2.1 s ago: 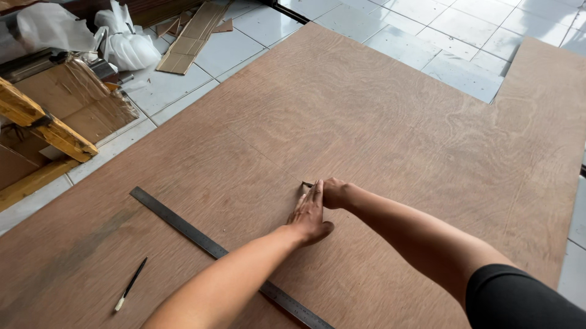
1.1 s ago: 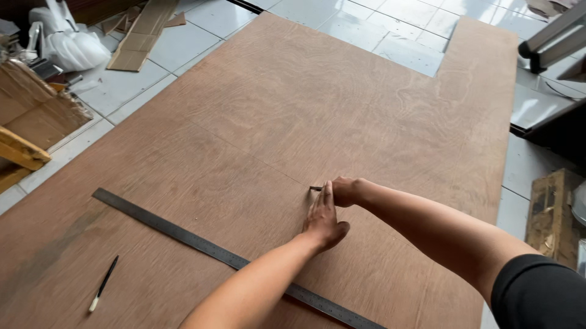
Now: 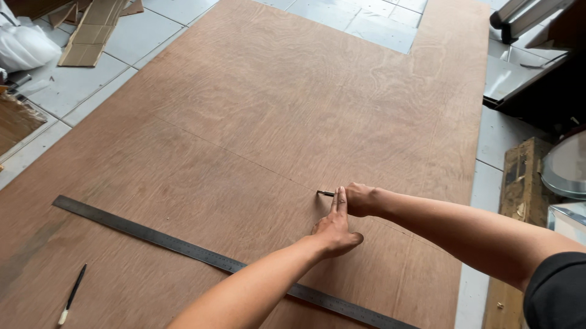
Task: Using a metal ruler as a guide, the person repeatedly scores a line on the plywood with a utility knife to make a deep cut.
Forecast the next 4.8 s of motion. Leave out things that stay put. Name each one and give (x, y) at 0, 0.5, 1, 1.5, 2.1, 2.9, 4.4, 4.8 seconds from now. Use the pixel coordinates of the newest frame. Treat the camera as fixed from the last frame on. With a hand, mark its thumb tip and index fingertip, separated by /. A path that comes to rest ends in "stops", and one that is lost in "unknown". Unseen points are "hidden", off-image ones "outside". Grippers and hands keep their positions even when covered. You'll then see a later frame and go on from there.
utility knife: (328, 194) (352, 206) (395, 227) (444, 251) (432, 241) (405, 238) (419, 237) (420, 236)
left hand: (357, 246)/(343, 192) (383, 264)/(369, 207) (429, 293)/(416, 230) (492, 321)/(470, 253) (487, 303)/(466, 242) (383, 232)/(385, 230) (395, 265)/(404, 261) (432, 294)/(452, 272)
right hand: (344, 210)/(343, 212) (368, 221)/(366, 227) (414, 247)/(408, 248) (453, 269)/(469, 276) (449, 254)/(466, 264) (423, 258)/(410, 250) (438, 253)/(428, 248) (436, 252)/(428, 244)

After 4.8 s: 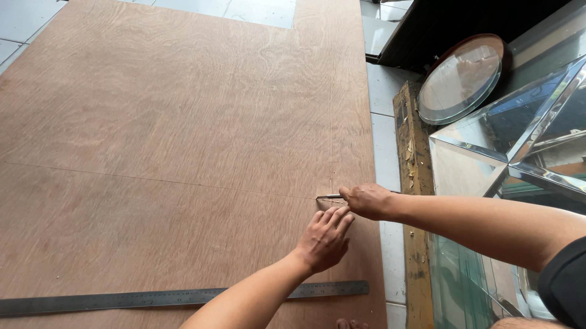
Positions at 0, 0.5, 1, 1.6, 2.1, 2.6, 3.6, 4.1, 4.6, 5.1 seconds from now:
utility knife: (333, 196) (336, 199) (345, 200) (352, 201) (355, 200) (363, 201) (381, 206) (384, 205) (339, 180) (226, 163)
left hand: (350, 244)/(358, 219) (374, 241)/(362, 190) (383, 248)/(373, 193) (390, 250)/(381, 194) (392, 249)/(386, 192) (401, 249)/(393, 192) (416, 248)/(410, 186) (420, 244)/(412, 184) (384, 218)/(390, 173) (200, 243)/(219, 232)
right hand: (348, 206)/(342, 201) (345, 213)/(340, 198) (353, 214)/(349, 203) (366, 217)/(352, 199) (374, 213)/(375, 214) (379, 214)/(383, 214) (383, 214)/(397, 207) (389, 214)/(405, 213) (352, 212)/(343, 202) (231, 179)/(217, 181)

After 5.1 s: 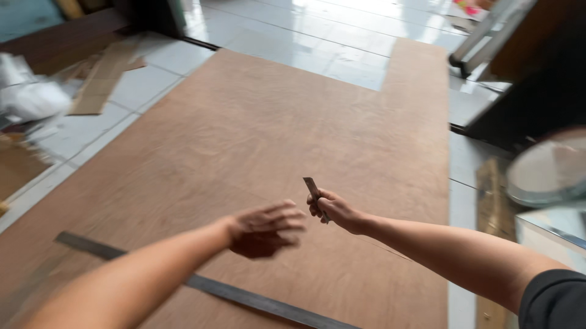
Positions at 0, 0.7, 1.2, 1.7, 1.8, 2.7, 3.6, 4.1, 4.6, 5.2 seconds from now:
utility knife: (315, 194) (187, 177) (144, 149) (123, 137) (121, 136) (138, 144) (213, 171) (246, 185) (254, 190) (314, 213)
left hand: (285, 255)/(304, 251) (152, 190)/(140, 185) (154, 186)/(128, 180) (163, 190)/(135, 183) (162, 189)/(134, 183) (158, 183)/(126, 176) (160, 182)/(139, 180) (267, 189)/(258, 173) (281, 210)/(275, 181) (347, 237)/(339, 206)
right hand: (316, 208)/(304, 207) (190, 188)/(189, 186) (154, 157)/(156, 163) (130, 141)/(136, 146) (130, 139)/(134, 146) (153, 154)/(154, 155) (218, 181)/(224, 180) (250, 205)/(249, 199) (254, 202)/(264, 193) (313, 230)/(316, 213)

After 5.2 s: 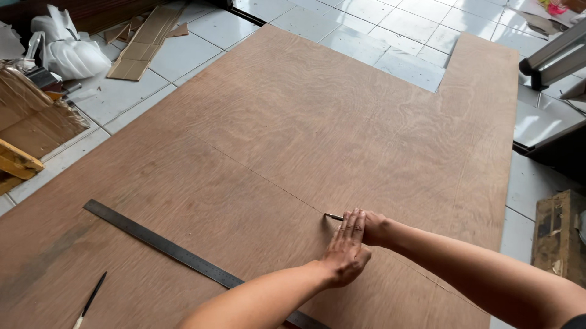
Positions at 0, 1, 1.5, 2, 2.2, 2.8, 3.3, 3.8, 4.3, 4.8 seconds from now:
utility knife: (335, 218) (401, 254) (441, 278) (478, 299) (484, 303) (502, 317) (501, 305) (411, 223) (236, 187) (164, 214)
long metal ruler: (211, 271) (211, 271) (211, 271) (211, 271) (211, 271) (211, 271) (211, 271) (211, 271) (211, 271) (212, 239)
left hand: (369, 252)/(365, 215) (443, 299)/(436, 258) (492, 326)/(481, 284) outside/(526, 307) outside/(535, 312) outside/(554, 318) outside (412, 323)/(438, 313) (143, 219)/(139, 206) (103, 240)/(93, 227)
right hand: (330, 235)/(337, 217) (400, 274)/(405, 263) (441, 296)/(448, 294) (477, 321)/(483, 317) (491, 325)/(495, 327) outside outside (403, 240)/(400, 245) (238, 210)/(236, 207) (177, 240)/(177, 214)

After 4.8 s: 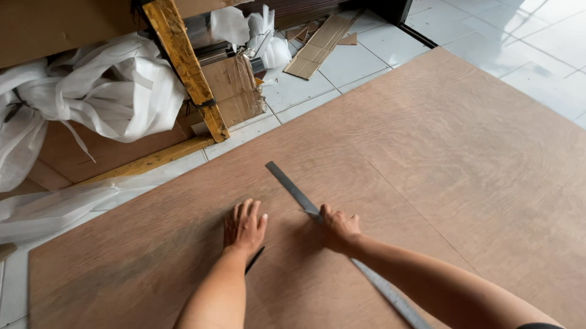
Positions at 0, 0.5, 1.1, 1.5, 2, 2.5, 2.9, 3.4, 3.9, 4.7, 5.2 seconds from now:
utility knife: (314, 215) (347, 177) (368, 143) (382, 140) (353, 144) (242, 190) (235, 170) (208, 183) (220, 255) (283, 216) (269, 198)
long metal ruler: (353, 258) (368, 179) (384, 140) (415, 157) (378, 139) stops
black pen with white cap: (255, 260) (254, 269) hidden hidden hidden (408, 158) stops
large plywood sheet: (197, 247) (197, 247) (197, 247) (197, 247) (197, 247) (197, 247) (197, 247) (197, 247) (197, 247) (197, 247) outside
left hand: (266, 221)/(260, 206) (276, 278)/(275, 243) (350, 188)/(345, 179) (387, 168)/(373, 163) (249, 286)/(225, 292) (256, 178)/(251, 190) (246, 157)/(228, 159) (219, 181)/(209, 176) (240, 233)/(234, 247) (306, 198)/(284, 234) (293, 188)/(273, 217)
right hand: (320, 244)/(325, 220) (367, 183)/(356, 182) (368, 154)/(376, 150) (387, 139)/(381, 137) (355, 160)/(363, 146) (251, 196)/(244, 198) (251, 147)/(248, 152) (240, 171)/(239, 175) (261, 231)/(256, 237) (290, 155)/(282, 160) (254, 138)/(242, 143)

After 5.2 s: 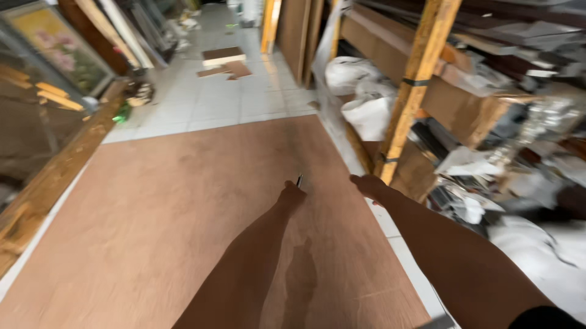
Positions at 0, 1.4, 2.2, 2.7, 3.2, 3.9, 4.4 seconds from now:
utility knife: (298, 184) (238, 202) (231, 206) (224, 216) (232, 228) outside (142, 271)
long metal ruler: (438, 324) (438, 324) (438, 324) (438, 324) (438, 324) outside (251, 304)
large plywood sheet: (224, 219) (251, 199) (230, 176) (241, 202) (241, 210) stops
left hand: (302, 204)/(287, 188) (248, 211)/(243, 211) (240, 213)/(237, 216) (230, 223)/(231, 225) (245, 241)/(233, 239) outside (157, 278)/(147, 285)
right hand: (344, 175)/(358, 184) (375, 173)/(378, 188) (393, 168)/(396, 189) (392, 164)/(405, 185) (286, 221)/(288, 209) outside (189, 324)/(197, 312)

